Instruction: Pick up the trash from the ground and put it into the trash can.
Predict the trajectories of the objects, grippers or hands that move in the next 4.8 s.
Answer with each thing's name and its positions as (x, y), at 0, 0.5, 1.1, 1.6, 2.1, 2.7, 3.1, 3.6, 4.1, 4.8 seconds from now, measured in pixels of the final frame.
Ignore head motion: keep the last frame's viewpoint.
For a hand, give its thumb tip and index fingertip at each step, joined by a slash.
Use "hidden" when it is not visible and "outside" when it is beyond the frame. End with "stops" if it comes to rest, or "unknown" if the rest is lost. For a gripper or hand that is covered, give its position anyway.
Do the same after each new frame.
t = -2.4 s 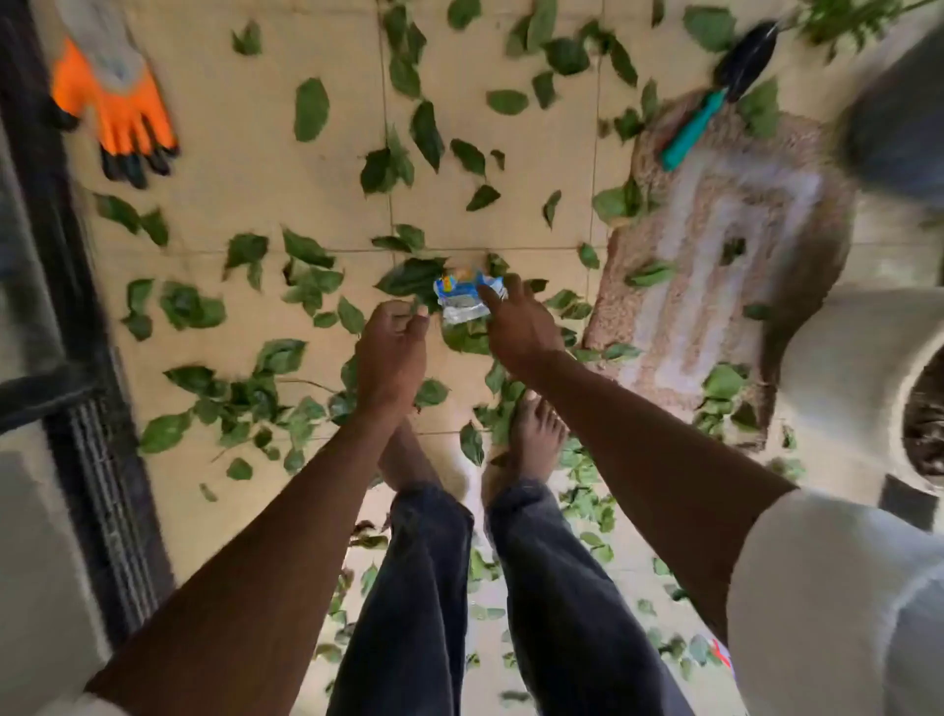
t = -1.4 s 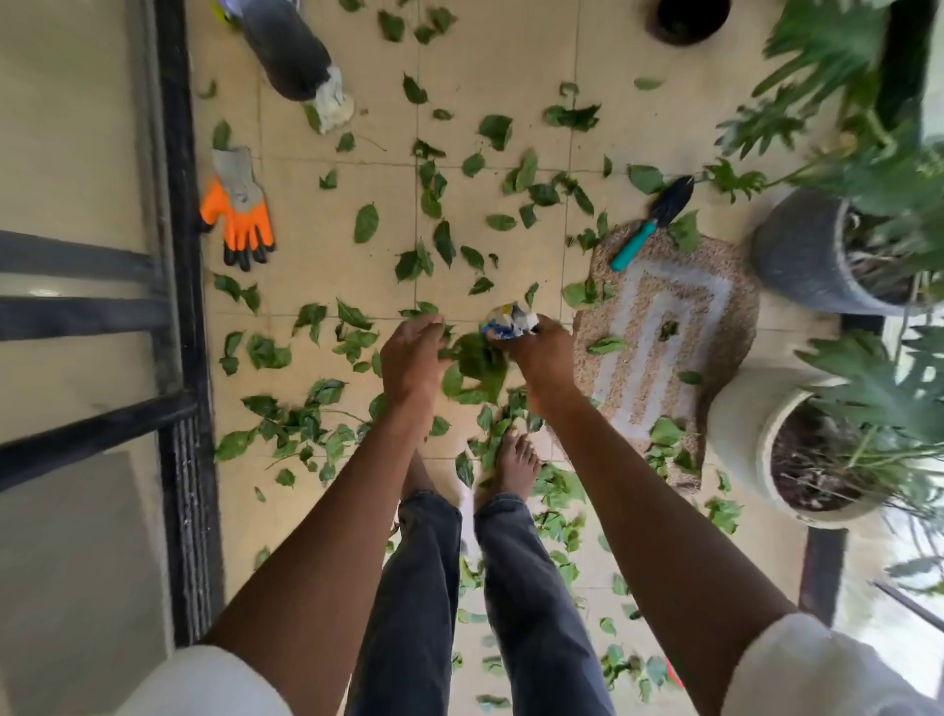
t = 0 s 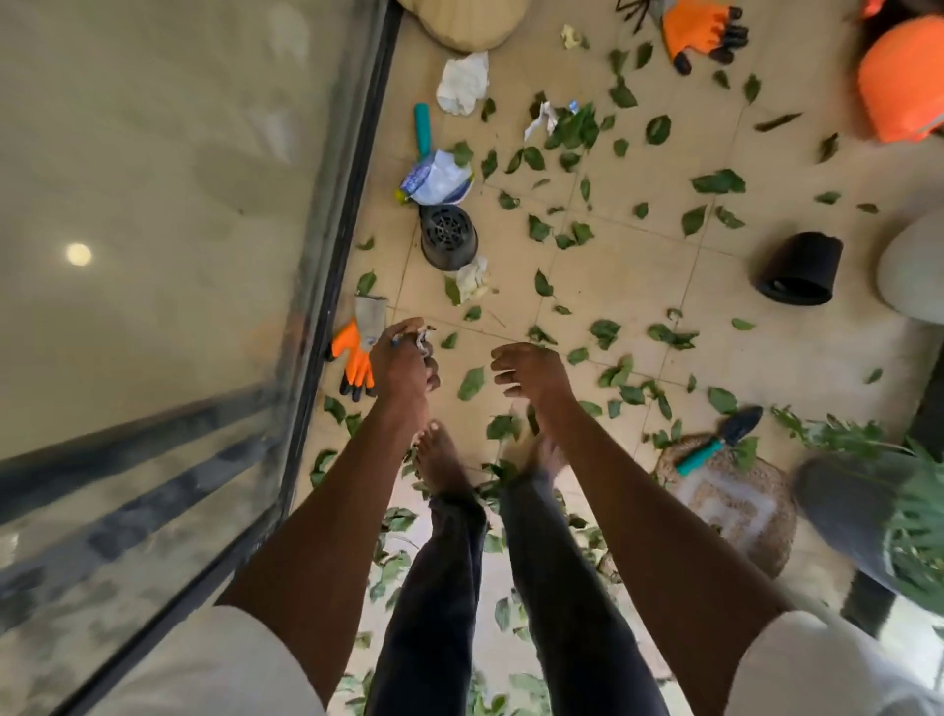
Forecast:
small blue and white wrapper: (425, 341) (481, 287) (440, 285) (446, 276) (406, 215) (390, 209) (411, 191) hidden hidden hidden
crumpled cream paper: (472, 276) (472, 276) (468, 278) (491, 254) (401, 199) (387, 194) hidden hidden hidden hidden
blue, white and yellow packet: (437, 179) (437, 179) (437, 179) (437, 179) (437, 179) (452, 177) (462, 161) (492, 138) (473, 124) (445, 132)
left hand: (407, 347)/(422, 327) (488, 264)/(481, 271) (438, 267)/(438, 262) (450, 256)/(445, 246) (401, 196)/(397, 183) (386, 188)/(386, 181) (412, 149)/(416, 165) (501, 61)/(505, 85) (455, 95)/(454, 103) (435, 97)/(431, 112)
right hand: (511, 360)/(492, 359) (534, 291)/(530, 289) (478, 309)/(461, 289) (492, 255)/(498, 242) (444, 195)/(443, 185) (422, 206)/(422, 182) (478, 146)/(478, 135) (495, 119)/(486, 107) (504, 93)/(509, 97) (476, 107)/(476, 93)

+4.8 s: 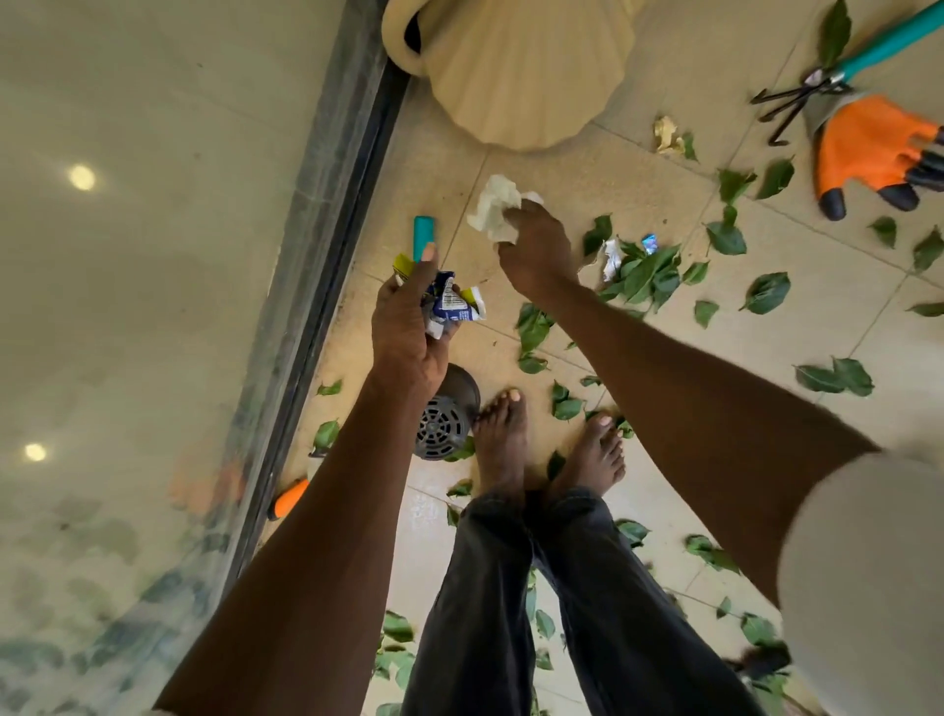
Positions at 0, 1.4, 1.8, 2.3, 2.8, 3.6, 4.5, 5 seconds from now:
blue, white and yellow packet: (448, 300) (548, 297) (609, 312) (580, 267) (595, 266) (586, 234) (702, 295) outside
torn white wrapper scrap: (611, 258) (624, 278) (643, 287) hidden hidden hidden hidden hidden
tiny blue candy wrapper: (649, 244) (649, 244) (649, 244) (649, 244) (655, 259) hidden (783, 274) outside
yellowish paper scrap: (667, 134) (667, 134) (667, 134) (667, 134) (667, 134) (657, 138) (770, 316) hidden
left hand: (433, 268)/(430, 273) (563, 272)/(570, 266) (645, 286)/(651, 278) (609, 244)/(609, 234) (625, 241)/(622, 232) (614, 206)/(606, 190) (747, 269)/(774, 250) outside
right hand: (505, 247)/(509, 217) (634, 285)/(627, 270) (641, 305)/(644, 290) (653, 322)/(665, 269) (664, 264)/(672, 252) (668, 174)/(653, 172) (791, 284)/(809, 277) outside

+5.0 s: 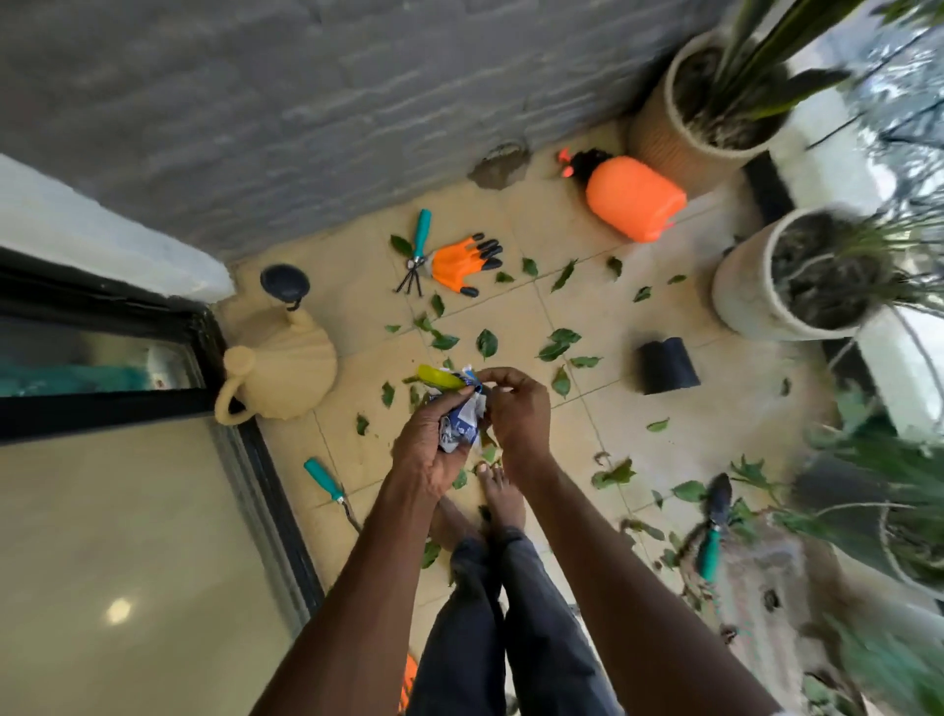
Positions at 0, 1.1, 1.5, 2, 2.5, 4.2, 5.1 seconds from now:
blue, white and yellow packet: (460, 415) outside outside outside outside outside hidden
tiny blue candy wrapper: (472, 378) outside outside outside hidden hidden hidden
left hand: (469, 392)/(482, 380) outside outside outside outside unknown
right hand: (490, 398)/(476, 383) outside outside outside outside unknown

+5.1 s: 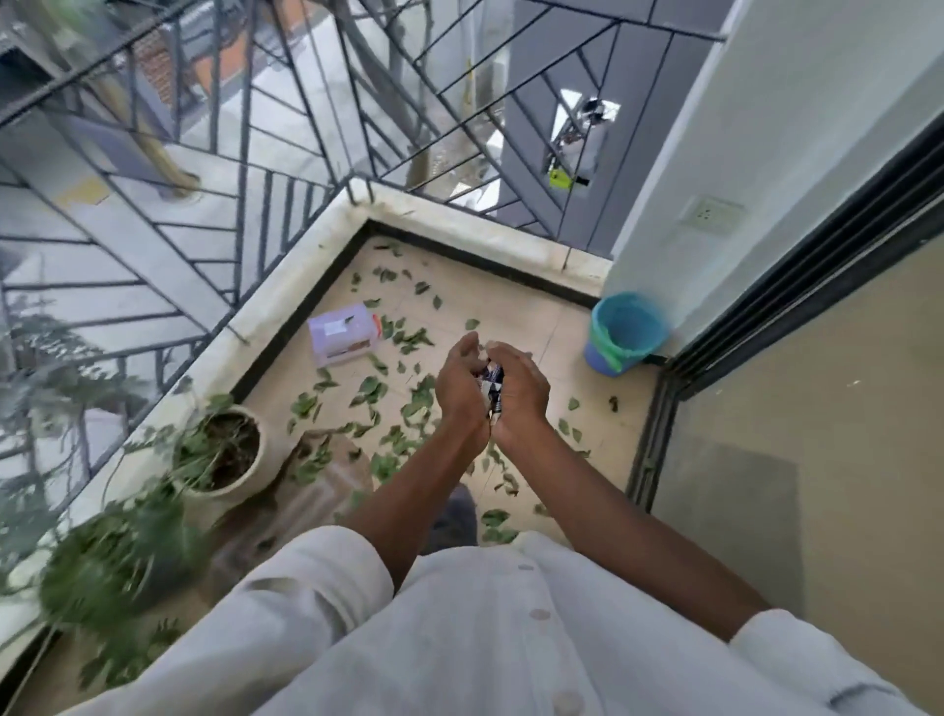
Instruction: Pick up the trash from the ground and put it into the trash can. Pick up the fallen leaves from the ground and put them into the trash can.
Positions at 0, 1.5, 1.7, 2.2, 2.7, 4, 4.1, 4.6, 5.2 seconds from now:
blue, white and yellow packet: (491, 387) (637, 320) (617, 327) (619, 327) (619, 327) (619, 327) (619, 327) (619, 327) hidden
handful of green leaves: hidden hidden hidden hidden (542, 287) (498, 340) (487, 332) (467, 351) (463, 347)
left hand: (485, 353)/(494, 337) (620, 257)/(631, 273) (617, 273)/(621, 291) (612, 269)/(615, 281) (522, 281)/(525, 279) (481, 327)/(485, 327) (478, 322)/(486, 325) (462, 349)/(465, 346) (458, 343)/(462, 343)
right hand: (485, 347)/(489, 344) (654, 293)/(654, 295) (649, 298)/(640, 316) (633, 284)/(629, 289) (551, 283)/(550, 278) (499, 336)/(497, 333) (487, 331)/(488, 327) (492, 350)/(490, 352) (465, 355)/(465, 355)

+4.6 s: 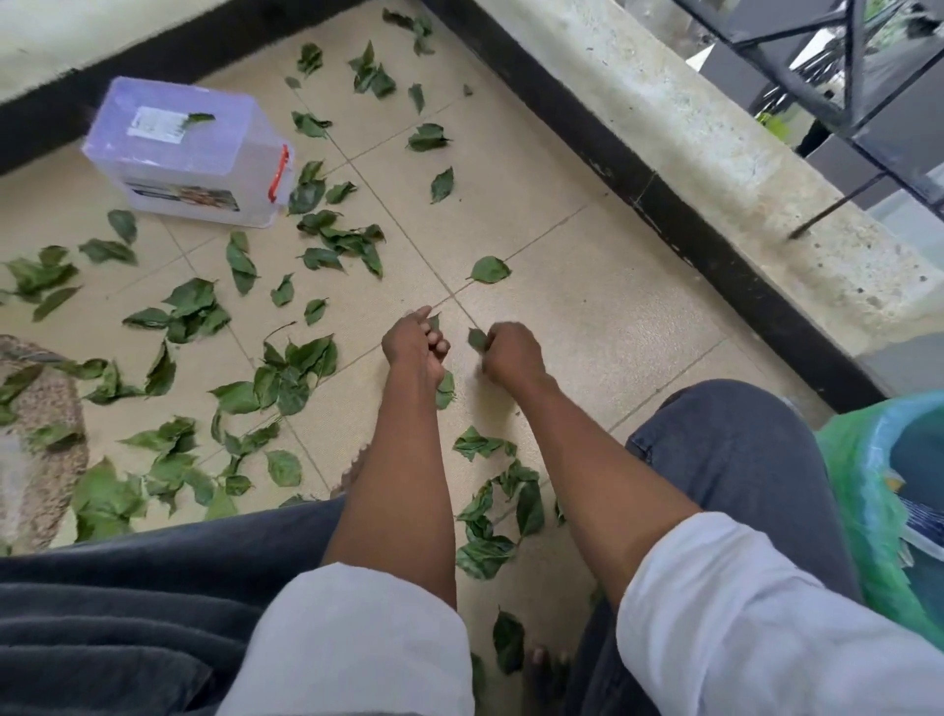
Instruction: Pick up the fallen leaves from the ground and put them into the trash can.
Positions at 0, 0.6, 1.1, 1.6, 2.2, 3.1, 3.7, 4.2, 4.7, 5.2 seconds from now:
handful of green leaves: (434, 331) (418, 321) (372, 349) (390, 343) (376, 359) (320, 378) (411, 351) (403, 338) (356, 346) (259, 439)
left hand: (422, 322)/(436, 315) (411, 304)/(421, 306) (362, 324)/(372, 323) (378, 307)/(389, 317) (372, 356)/(371, 342) (320, 373)/(316, 361) (401, 304)/(419, 316) (409, 317)/(401, 309) (345, 333)/(349, 321) (253, 438)/(257, 418)
right hand: (497, 358)/(490, 359) (411, 344)/(408, 344) (426, 349)/(422, 343) (393, 339)/(396, 331) (443, 388)/(436, 398) (401, 423)/(379, 416) (413, 342)/(403, 344) (494, 288)/(484, 280) (346, 331)/(342, 319) (295, 358)/(294, 357)

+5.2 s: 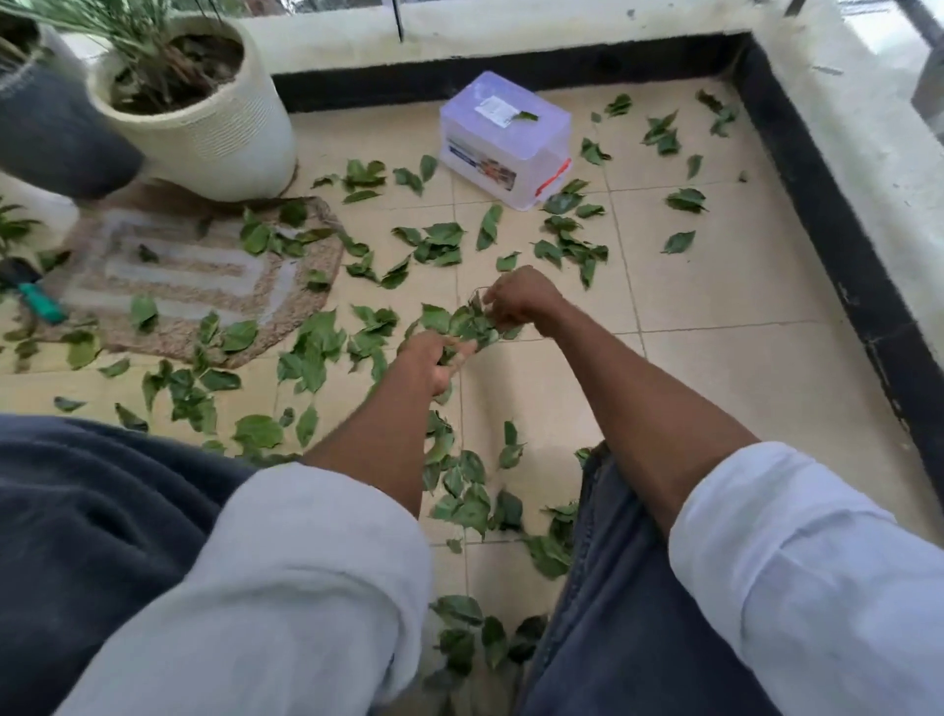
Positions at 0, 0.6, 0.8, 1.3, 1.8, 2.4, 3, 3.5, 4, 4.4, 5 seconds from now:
handful of green leaves: (448, 351) (438, 347) (426, 345) (415, 348) (408, 370) (384, 370) (390, 361) (358, 375) (359, 369) (334, 389) (352, 386)
left hand: (447, 347)/(457, 335) (438, 338)/(442, 333) (430, 329)/(433, 328) (413, 337)/(417, 331) (409, 354)/(417, 353) (377, 358)/(379, 352) (384, 320)/(398, 339) (353, 364)/(355, 360) (358, 342)/(364, 341) (327, 384)/(331, 376) (342, 335)/(359, 357)
right hand: (508, 308)/(504, 308) (517, 315)/(510, 322) (496, 311)/(494, 313) (439, 326)/(435, 323) (472, 369)/(475, 366) (438, 370)/(431, 342) (389, 356)/(385, 352) (406, 375)/(400, 369) (360, 359)/(362, 357) (378, 373)/(373, 359) (361, 364)/(365, 353)

